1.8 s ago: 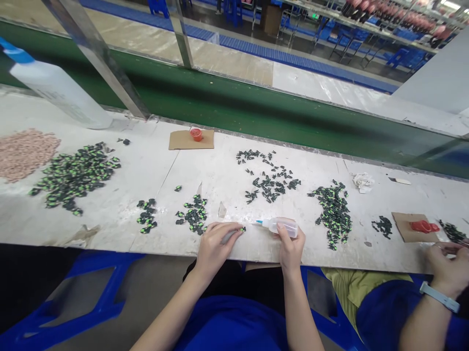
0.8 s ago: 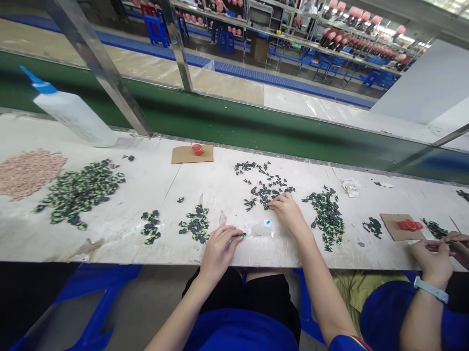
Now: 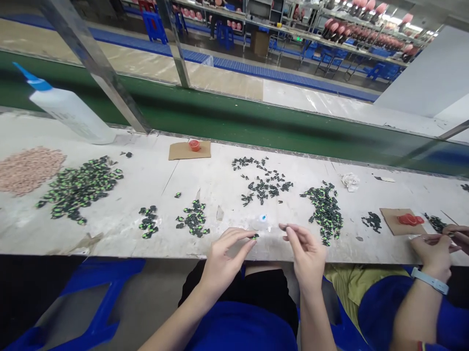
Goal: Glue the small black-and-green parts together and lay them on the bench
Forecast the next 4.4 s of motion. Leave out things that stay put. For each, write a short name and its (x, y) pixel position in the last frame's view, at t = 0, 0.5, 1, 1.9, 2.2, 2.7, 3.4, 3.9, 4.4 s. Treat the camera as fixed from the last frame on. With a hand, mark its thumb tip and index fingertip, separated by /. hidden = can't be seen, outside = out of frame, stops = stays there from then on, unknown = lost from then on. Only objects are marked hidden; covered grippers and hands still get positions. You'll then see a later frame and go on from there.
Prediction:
small clear glue bottle with blue tip: (260, 222) (260, 222) (260, 222) (260, 222) (260, 222) (260, 221) (285, 220) (271, 226) (266, 226)
small black-and-green part: (256, 236) (260, 244) (260, 243) (264, 247) (283, 238) hidden hidden hidden hidden
small black part: (284, 228) (263, 243) (261, 242) (266, 246) (285, 237) hidden hidden hidden hidden
small black-and-green part: hidden hidden hidden hidden hidden hidden (214, 227) (242, 230) (243, 230)
left hand: (252, 240)/(256, 236) (255, 247)/(263, 244) (256, 247)/(262, 245) (263, 249)/(268, 249) (260, 245)/(265, 233) (207, 228)/(213, 232) (211, 227)/(216, 227) (243, 233)/(244, 226) (240, 232)/(242, 227)
right hand: (286, 229)/(282, 228) (265, 246)/(260, 245) (266, 248)/(261, 247) (266, 249)/(264, 238) (289, 239)/(285, 236) (254, 229)/(261, 214) (291, 215)/(283, 216) (269, 223)/(270, 231) (265, 223)/(265, 230)

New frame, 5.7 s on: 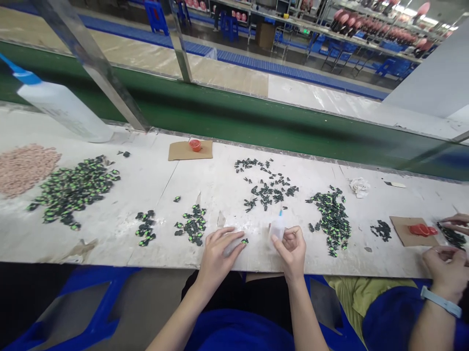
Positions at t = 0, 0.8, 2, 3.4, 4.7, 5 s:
small clear glue bottle with blue tip: (277, 229) (261, 227) stops
small black-and-green part: (244, 242) (245, 242) (269, 255) hidden hidden hidden
small black part: hidden (285, 208) (272, 253) hidden hidden hidden
bunch of small black parts: (275, 190) (275, 190) (275, 190) (275, 190) (283, 224) (280, 219)
left hand: (242, 243)/(245, 236) (242, 243)/(246, 242) (267, 260)/(272, 256) (263, 258)/(270, 248) (198, 229)/(199, 222) (197, 225)/(200, 219)
right hand: (272, 235)/(283, 235) (286, 216)/(282, 208) (273, 257)/(269, 254) (324, 221)/(330, 210) (274, 197)/(279, 183) (265, 226)/(267, 205)

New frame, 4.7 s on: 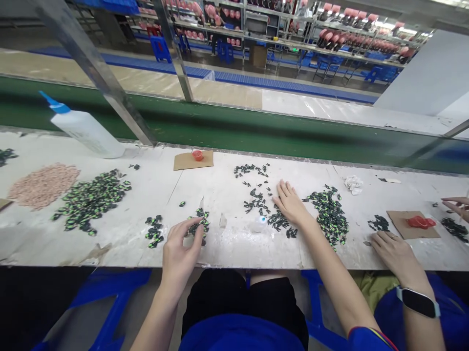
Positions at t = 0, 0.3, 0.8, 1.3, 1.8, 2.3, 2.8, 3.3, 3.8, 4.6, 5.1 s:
small clear glue bottle with blue tip: (259, 224) (259, 224) (259, 224) (287, 235) (274, 244) (267, 243) (267, 242) (278, 240) (243, 223) (261, 246) (256, 245)
small black-and-green part: hidden hidden hidden (244, 233) (244, 235) (243, 235) (244, 235) (244, 234) (230, 237) stops
left hand: (201, 227)/(202, 221) (200, 224)/(203, 219) (205, 212)/(207, 215) (239, 231)/(243, 233) (242, 236)/(242, 230) (242, 234)/(242, 231) (242, 235)/(243, 232) (242, 235)/(243, 234) (227, 239)/(228, 235) (228, 239)/(229, 237) (229, 238)/(228, 239)
right hand: (271, 197)/(275, 184) (264, 224)/(265, 205) (256, 229)/(258, 210) (282, 239)/(284, 232) (268, 244)/(271, 238) (262, 241)/(264, 237) (263, 241)/(264, 238) (274, 239)/(275, 236) (235, 229)/(248, 214) (253, 250)/(263, 243) (251, 245)/(257, 246)

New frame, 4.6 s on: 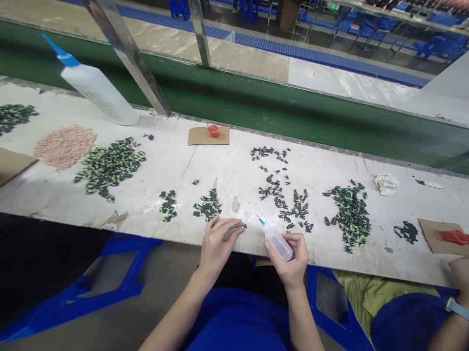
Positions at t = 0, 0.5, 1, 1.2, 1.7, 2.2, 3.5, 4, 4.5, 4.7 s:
small clear glue bottle with blue tip: (277, 242) (272, 241) (272, 239) (277, 238) (238, 218) stops
small black-and-green part: (244, 226) (244, 226) (244, 226) (244, 226) (217, 224) (258, 246) (272, 245) (279, 250) hidden hidden
small black part: hidden hidden hidden hidden hidden (290, 228) (274, 245) (281, 249) hidden hidden
left hand: (241, 227)/(242, 225) (242, 225)/(241, 226) (243, 225)/(241, 227) (242, 225)/(241, 226) (213, 228)/(211, 223) (253, 248)/(253, 243) (270, 249)/(267, 230) (276, 254)/(274, 238) (221, 231)/(219, 226) (215, 228)/(206, 223)
right hand: (267, 243)/(278, 237) (266, 237)/(271, 239) (265, 236)/(270, 238) (271, 237)/(277, 236) (228, 225)/(240, 211) (289, 233)/(283, 234) (274, 251)/(276, 243) (279, 254)/(283, 252) (339, 221)/(347, 217) (260, 223)/(269, 208)

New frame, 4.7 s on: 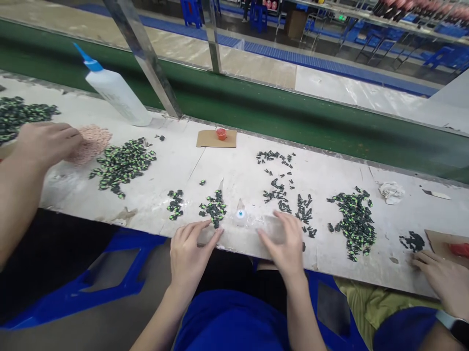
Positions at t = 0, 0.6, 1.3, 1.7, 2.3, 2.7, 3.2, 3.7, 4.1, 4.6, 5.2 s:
small clear glue bottle with blue tip: (241, 216) (265, 230) (266, 235) (264, 234) (266, 234) (263, 218) (248, 210) stops
small black-and-green part: hidden (240, 227) (240, 226) (240, 227) (239, 227) (239, 227) (242, 231) (250, 238) (264, 241) (270, 240) (273, 243)
small black part: hidden hidden hidden hidden hidden hidden hidden (297, 242) (282, 238) (272, 240) (274, 243)
left hand: (220, 228)/(212, 223) (234, 229)/(239, 228) (235, 230)/(239, 221) (235, 230)/(239, 223) (235, 230)/(238, 224) (235, 230)/(238, 222) (237, 232)/(240, 230) (244, 239)/(247, 237) (260, 243)/(262, 241) (266, 244)/(267, 241) (269, 247)/(271, 245)
right hand: (265, 227)/(274, 212) (259, 238)/(264, 230) (265, 235)/(264, 238) (265, 234)/(265, 242) (266, 233)/(270, 246) (257, 225)/(268, 219) (270, 232)/(281, 218) (298, 242)/(295, 243) (287, 239)/(280, 238) (275, 241)/(268, 244) (279, 246)/(273, 252)

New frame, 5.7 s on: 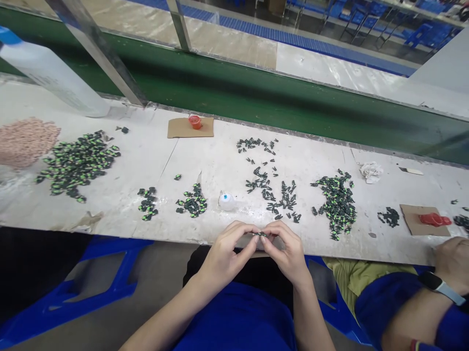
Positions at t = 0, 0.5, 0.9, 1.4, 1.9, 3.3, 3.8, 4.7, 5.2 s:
small clear glue bottle with blue tip: (226, 200) (226, 200) (226, 200) (226, 200) (226, 200) (226, 200) (226, 200) (272, 224) (259, 222)
small black-and-green part: (261, 234) (261, 234) (257, 229) (259, 235) (261, 238) (304, 217) hidden hidden hidden
small black part: (262, 234) (262, 234) (259, 229) (260, 235) (262, 238) (306, 218) hidden hidden hidden
small black-and-green part: hidden hidden hidden hidden hidden hidden hidden (216, 216) (229, 221)
left hand: (256, 236)/(260, 236) (255, 236)/(261, 236) (253, 230)/(258, 229) (252, 233)/(259, 236) (251, 237)/(262, 240) (234, 230)/(240, 215) (193, 210)/(202, 208) (210, 217)/(218, 219) (225, 222)/(228, 215)
right hand: (263, 237)/(260, 237) (262, 236)/(258, 235) (262, 230)/(259, 233) (258, 236)/(259, 239) (260, 238)/(262, 245) (305, 221)/(305, 223) (240, 212)/(250, 194) (276, 223)/(272, 222) (259, 218)/(258, 223)

